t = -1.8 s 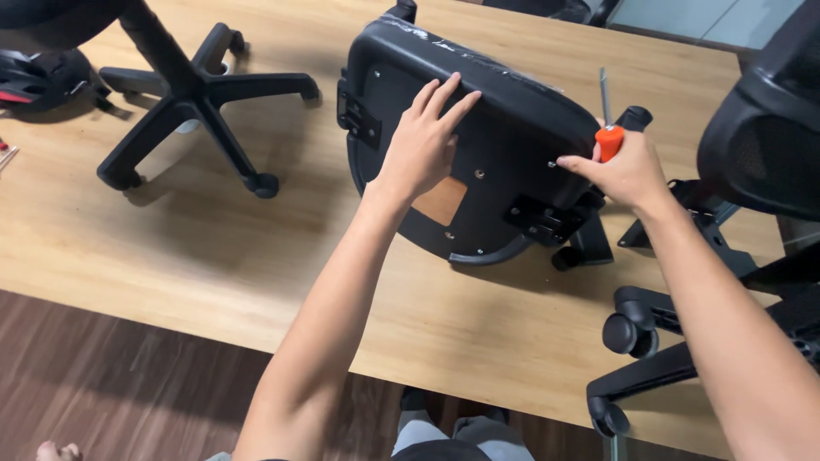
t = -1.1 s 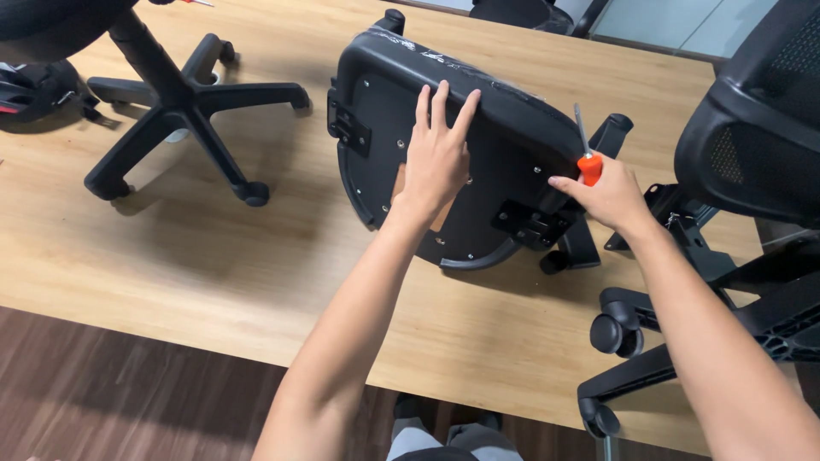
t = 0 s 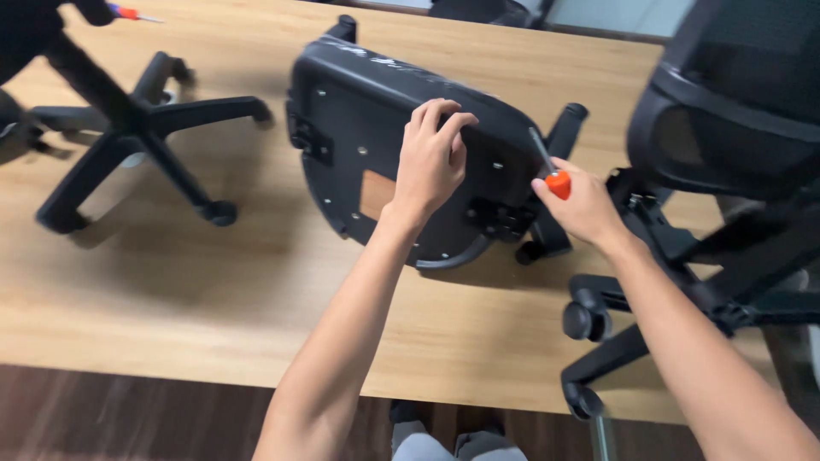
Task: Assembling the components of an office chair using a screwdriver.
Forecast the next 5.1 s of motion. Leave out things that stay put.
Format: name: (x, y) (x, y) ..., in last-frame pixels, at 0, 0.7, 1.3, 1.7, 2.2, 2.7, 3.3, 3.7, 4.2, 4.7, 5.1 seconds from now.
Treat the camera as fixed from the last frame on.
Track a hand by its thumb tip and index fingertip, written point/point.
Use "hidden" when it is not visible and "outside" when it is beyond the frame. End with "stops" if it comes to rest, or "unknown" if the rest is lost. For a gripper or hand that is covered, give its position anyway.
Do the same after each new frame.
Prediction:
black chair seat with armrests: (413, 147) (389, 159) (382, 161) (374, 174) (354, 192) (357, 207) stops
orange and blue screwdriver: (557, 183) (811, 240) (690, 241) (623, 220) (567, 237) (556, 229) (530, 220) (533, 208) (567, 182) (556, 233) (548, 227)
black rectangular plastic cover: (551, 236) (551, 236) (551, 236) (551, 236) (551, 236) (551, 236) (551, 236) (551, 236) (551, 236) (548, 260) (538, 253)
left hand: (454, 141)/(470, 120) (545, 183)/(543, 165) (496, 202)/(495, 193) (490, 229)/(481, 225) (444, 291)/(441, 291) (491, 240)/(492, 242) (472, 248)/(456, 243) (495, 231)/(492, 232) (525, 172)/(525, 175) (501, 237)/(497, 238) (519, 249)/(510, 245)
right hand: (537, 183)/(552, 161) (715, 228)/(703, 226) (619, 240)/(609, 235) (575, 221)/(568, 215) (539, 245)/(536, 244) (537, 242)/(530, 238) (512, 239)/(512, 236) (513, 229)/(510, 225) (534, 201)/(531, 186) (535, 255)/(556, 226) (523, 248)/(548, 233)

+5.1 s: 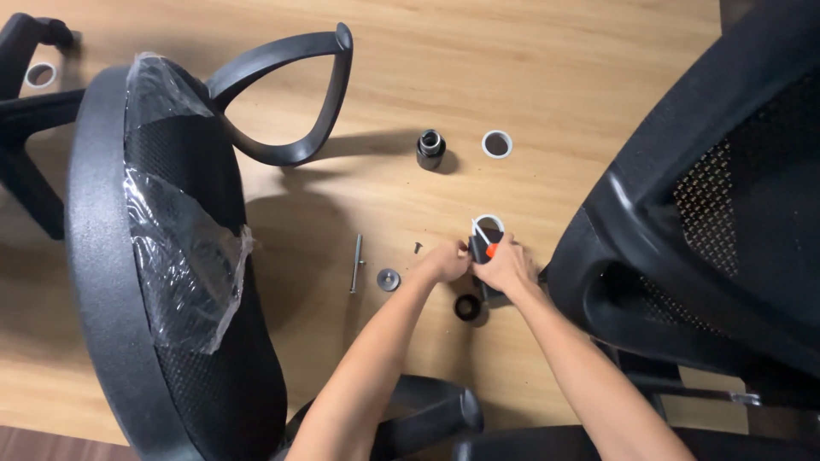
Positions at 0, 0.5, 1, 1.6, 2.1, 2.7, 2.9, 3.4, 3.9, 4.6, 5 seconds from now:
orange and blue screwdriver: (492, 250) (470, 234) (485, 278) (492, 320) stops
black rectangular plastic cover: (489, 269) (412, 189) (377, 233) (399, 251) (422, 287) (596, 271) outside outside outside outside outside
mesh chair back with wheeled base: (692, 371) (692, 371) (692, 371) (692, 371) (692, 371) (692, 371) (692, 371) (692, 371) (719, 290) (751, 309) (751, 309)
left hand: (471, 258)/(464, 248) (391, 162)/(380, 160) (350, 208)/(359, 199) (368, 223)/(378, 214) (392, 218)/(428, 217) (566, 242)/(625, 267) (708, 309)/(724, 270) outside/(800, 242) (781, 130)/(724, 132) (778, 104)/(758, 121) outside/(776, 112)
right hand: (469, 264)/(506, 241) (453, 204)/(452, 214) (485, 274)/(480, 267) (459, 281)/(455, 261) (451, 338)/(448, 262) (704, 332)/(760, 316) outside outside outside (762, 200)/outside (778, 199)/outside

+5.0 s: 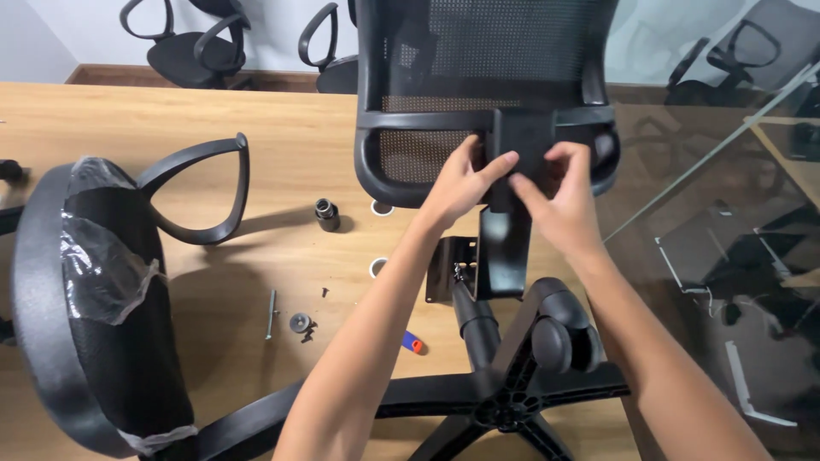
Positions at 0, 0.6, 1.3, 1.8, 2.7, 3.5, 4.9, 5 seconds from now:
black rectangular plastic cover: (523, 154) (517, 157) (513, 150) (517, 148) (520, 138) (520, 121) (482, 139) (482, 139)
mesh chair back with wheeled base: (504, 250) (504, 250) (504, 250) (504, 250) (504, 250) (508, 239) (501, 218) (500, 218)
left hand: (513, 155)/(501, 140) (508, 151)/(496, 139) (501, 146)/(488, 136) (513, 143)/(489, 130) (515, 140)/(488, 136) (482, 221)/(486, 210) (492, 179)/(485, 170) (490, 178)/(483, 169)
right hand: (509, 185)/(545, 154) (526, 159)/(518, 140) (518, 163)/(519, 142) (521, 158)/(518, 140) (520, 141)/(519, 136) (485, 158)/(527, 115) (502, 162)/(506, 192) (499, 162)/(504, 191)

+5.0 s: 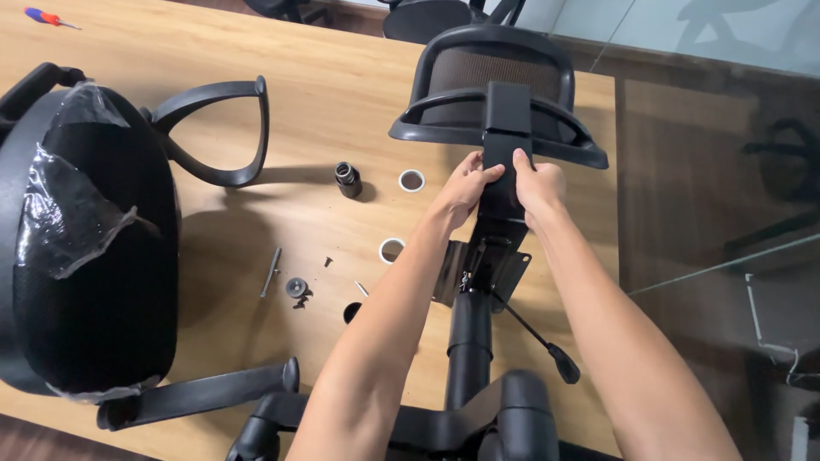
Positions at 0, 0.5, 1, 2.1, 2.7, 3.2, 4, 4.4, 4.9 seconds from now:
mesh chair back with wheeled base: (502, 215) (501, 216) (513, 200) (529, 199) stops
long silver bolt: (270, 271) (270, 271) (270, 271) (270, 271) (276, 250) (287, 264) (401, 160) (589, 140) hidden
left hand: (502, 166)/(499, 154) (501, 164)/(501, 157) (499, 180)/(499, 156) (439, 204)/(443, 199) (289, 265)/(278, 252) (293, 276)/(285, 275) (418, 161)/(429, 153) (482, 228)/(488, 200) (515, 263)/(487, 216)
right hand: (518, 149)/(518, 184) (519, 152)/(516, 170) (534, 161)/(535, 176) (466, 166)/(462, 161) (356, 251)/(354, 245) (359, 275)/(355, 271) (435, 161)/(433, 158) (647, 104)/(623, 124) (567, 189)/(558, 196)

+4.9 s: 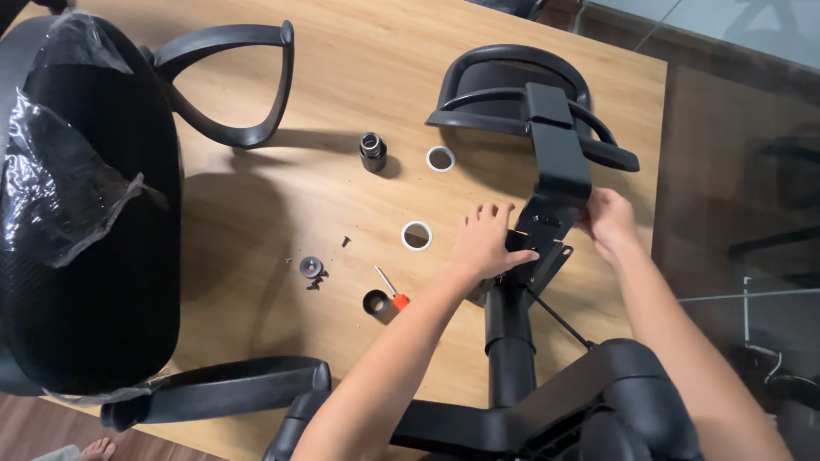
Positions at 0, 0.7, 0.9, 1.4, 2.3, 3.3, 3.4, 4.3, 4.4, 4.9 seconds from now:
short black plastic cap: (375, 302) (375, 302) (375, 302) (375, 302) (375, 302) (375, 302) (375, 302) (378, 238) (389, 215) (496, 208)
metal coil spring: (370, 142) (370, 142) (370, 142) (370, 142) (370, 142) (363, 133) (362, 135) (350, 134) stops
left hand: (533, 260)/(509, 207) (527, 263)/(510, 219) (526, 263)/(513, 215) (516, 268)/(518, 228) (456, 218)/(458, 202) (379, 162)/(344, 132) (377, 154)/(351, 133) (391, 165)/(384, 169) (396, 163)/(392, 172) (491, 210)/(493, 177)
right hand: (591, 187)/(578, 192) (536, 223)/(536, 228) (540, 223)/(538, 225) (535, 230)/(528, 232) (504, 189)/(505, 189) (406, 222)/(405, 213) (397, 240)/(395, 231) (382, 254)/(374, 230) (390, 233)/(385, 203) (473, 237)/(494, 178)

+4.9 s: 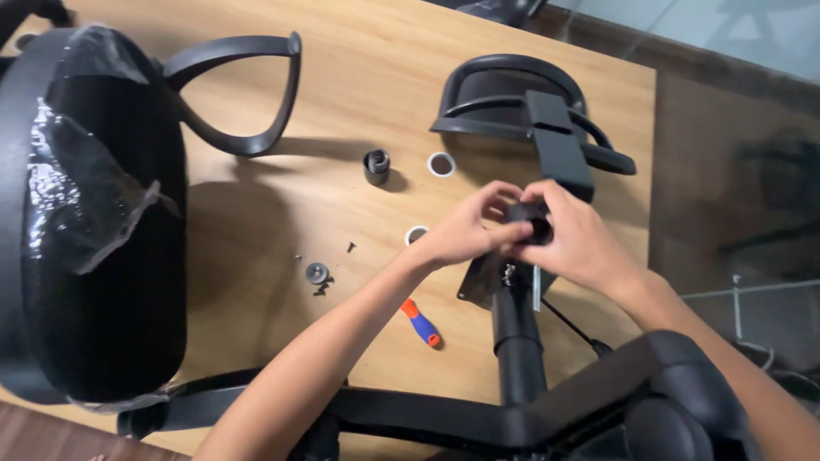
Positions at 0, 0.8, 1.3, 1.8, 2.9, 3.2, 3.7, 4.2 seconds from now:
short black plastic cap: (530, 223) (541, 314) (540, 270) (541, 259) (538, 270) stops
metal coil spring: (378, 159) (378, 159) (378, 159) (378, 159) (389, 152) (383, 155) (390, 145) (483, 180)
left hand: (524, 224)/(521, 193) (531, 332)/(541, 297) (521, 236)/(534, 204) (536, 244)/(542, 203) (395, 166)/(394, 156) (397, 181)/(380, 150) (393, 163)/(383, 141) (481, 173)/(486, 162)
right hand: (509, 250)/(528, 196) (554, 339)/(554, 304) (553, 291)/(554, 261) (553, 274)/(560, 255) (506, 220)/(509, 212) (444, 213)/(445, 209) (452, 201)/(453, 194) (482, 196)/(492, 171)

